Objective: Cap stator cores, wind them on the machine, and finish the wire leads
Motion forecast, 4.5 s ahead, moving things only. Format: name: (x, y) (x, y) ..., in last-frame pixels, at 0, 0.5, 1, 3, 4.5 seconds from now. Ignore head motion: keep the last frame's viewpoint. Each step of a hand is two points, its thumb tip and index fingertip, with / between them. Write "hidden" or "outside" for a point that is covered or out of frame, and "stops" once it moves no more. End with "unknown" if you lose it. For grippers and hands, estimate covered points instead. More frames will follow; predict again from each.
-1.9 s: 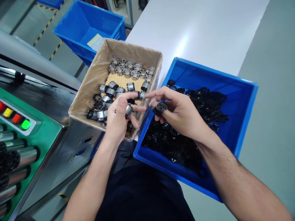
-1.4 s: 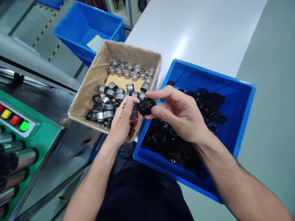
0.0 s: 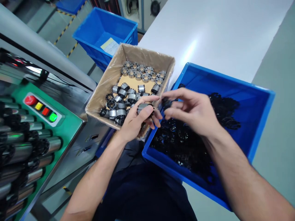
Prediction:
silver stator core: hidden hidden hidden (151, 112) (151, 105)
black plastic end cap: hidden hidden hidden (156, 112) (145, 106)
black plastic end cap: hidden hidden hidden (176, 112) (157, 104)
left hand: (156, 104)/(156, 101) (129, 72)/(125, 68) (134, 66)/(130, 66) (153, 102)/(160, 100) (162, 103)/(159, 96)
right hand: (160, 111)/(162, 97) (161, 118)/(162, 111) (160, 119)/(162, 114) (154, 124)/(154, 108) (162, 102)/(153, 102)

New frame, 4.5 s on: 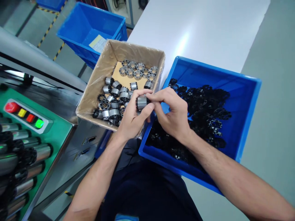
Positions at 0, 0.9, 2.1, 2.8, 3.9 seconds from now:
silver stator core: hidden hidden (132, 113) (136, 105) (140, 111)
black plastic end cap: hidden hidden (148, 112) (141, 105) (146, 111)
right hand: (153, 99)/(144, 100) (176, 152)/(171, 150) (151, 108)/(147, 104) (142, 118)/(148, 96) (139, 120)/(144, 109)

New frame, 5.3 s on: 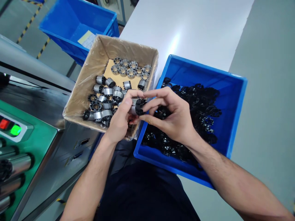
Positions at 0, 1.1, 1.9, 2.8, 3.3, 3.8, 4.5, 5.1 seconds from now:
silver stator core: hidden hidden (108, 51) (138, 111) (140, 113) (126, 114) (135, 109) (137, 112)
black plastic end cap: hidden hidden (157, 98) (144, 111) (145, 113) (130, 109) hidden hidden
black plastic end cap: hidden hidden hidden (164, 111) (164, 111) (169, 100) (146, 108) (143, 112)
silver stator core: hidden hidden (113, 61) (140, 126) (140, 127) (133, 123) (134, 121) (137, 125)
left hand: (133, 92)/(143, 100) (114, 76)/(108, 68) (120, 49)/(111, 55) (137, 99)/(146, 96) (138, 101)/(147, 95) (122, 93)/(135, 106) (132, 92)/(139, 94) (132, 99)/(145, 105)
right hand: (138, 117)/(139, 97) (150, 97)/(151, 92) (153, 97)/(153, 93) (148, 108)/(142, 106) (147, 109)/(144, 108) (161, 95)/(152, 82) (144, 106)/(142, 101) (146, 107)/(141, 108)

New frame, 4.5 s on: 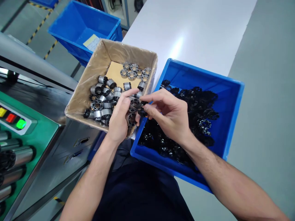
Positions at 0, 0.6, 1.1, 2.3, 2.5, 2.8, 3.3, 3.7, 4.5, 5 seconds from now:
black plastic end cap: (142, 108) (139, 111) (139, 113) hidden hidden hidden hidden hidden hidden hidden
silver stator core: (131, 120) (133, 124) (132, 125) (120, 120) (121, 115) (122, 109) (128, 121) (120, 116) (129, 113) (131, 115)
black plastic end cap: hidden hidden hidden hidden hidden hidden (149, 116) (138, 115) stops
black plastic end cap: hidden hidden hidden hidden hidden hidden hidden (156, 115) (152, 115) (151, 118)
left hand: (130, 93)/(137, 95) (130, 98)/(143, 105) (132, 99)/(146, 105) (129, 101)/(123, 94) (134, 101)/(129, 97) (113, 85)/(132, 106) (151, 121)/(146, 116) (136, 111)/(135, 110) (128, 100)/(141, 103) (127, 103)/(142, 102)
right hand: (140, 106)/(139, 101) (142, 107)/(138, 107) (141, 109)/(136, 111) (172, 138)/(173, 131) (174, 135)/(172, 132) (173, 117)/(172, 114) (139, 122)/(136, 103) (138, 121)/(146, 116) (126, 121)/(136, 109) (127, 124)/(136, 112)

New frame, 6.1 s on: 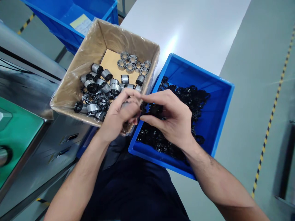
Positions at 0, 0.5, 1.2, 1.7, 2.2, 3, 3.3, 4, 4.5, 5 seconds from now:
silver stator core: (128, 109) (133, 105) (96, 91) hidden hidden hidden hidden hidden hidden hidden
black plastic end cap: (154, 110) (141, 105) hidden hidden hidden hidden hidden hidden hidden hidden
silver stator core: hidden hidden hidden hidden hidden (130, 101) (133, 112) (130, 107) (135, 112) (133, 114)
black plastic end cap: hidden hidden hidden hidden hidden (169, 114) (147, 110) (138, 109) (141, 112) (138, 113)
black plastic end cap: hidden hidden hidden hidden hidden hidden hidden (161, 108) (161, 116) (151, 107)
silver stator core: hidden hidden hidden hidden hidden (131, 117) (131, 118) (131, 121) (133, 126) (132, 123)
left hand: (144, 101)/(139, 101) (133, 92)/(140, 95) (107, 87)/(104, 85) (120, 67)/(118, 56) (126, 72)/(122, 60) (144, 96)/(140, 101) (159, 119)/(146, 106) (134, 100)/(139, 91) (138, 104)/(145, 99) (155, 113)/(145, 106)
right hand: (136, 117)/(137, 100) (133, 114)/(138, 96) (161, 112)/(158, 108) (165, 139)/(160, 134) (157, 141)/(154, 135) (164, 121)/(163, 110) (148, 113)/(145, 101) (140, 102)/(136, 102) (144, 108)/(138, 109) (152, 113)/(154, 104)

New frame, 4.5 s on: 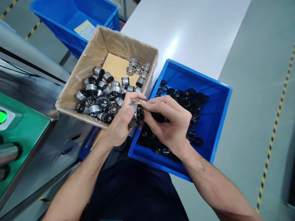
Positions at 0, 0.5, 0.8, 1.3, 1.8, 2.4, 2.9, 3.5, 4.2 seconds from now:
silver stator core: (134, 112) (132, 114) (131, 111) (131, 102) (138, 110) (138, 112) (138, 112) (141, 116) hidden
black plastic end cap: (140, 112) (137, 113) (137, 110) hidden hidden (133, 111) (133, 112) (136, 116) hidden
black plastic end cap: (158, 116) (148, 108) (149, 107) (147, 109) (143, 112) (145, 113) (146, 112) (148, 116) hidden
silver stator core: (132, 125) (131, 123) (130, 121) (129, 118) (133, 122) hidden hidden hidden (121, 111)
black plastic end cap: hidden (164, 110) (165, 111) (165, 110) (163, 114) (166, 118) (165, 117) (167, 120) (161, 105)
left hand: (136, 104)/(144, 100) (152, 113)/(144, 107) (147, 109)/(143, 102) (135, 96)/(139, 95) (137, 101)/(149, 100) (154, 119)/(152, 109) (146, 112)/(147, 109) (158, 126)/(152, 110) (137, 107)/(134, 91)
right hand: (143, 108)/(137, 110) (149, 113)/(151, 104) (143, 113)/(145, 106) (147, 105)/(145, 102) (147, 108)/(144, 109) (148, 112)/(146, 115) (149, 111)/(146, 114) (149, 115)/(148, 119) (146, 107)/(155, 100)

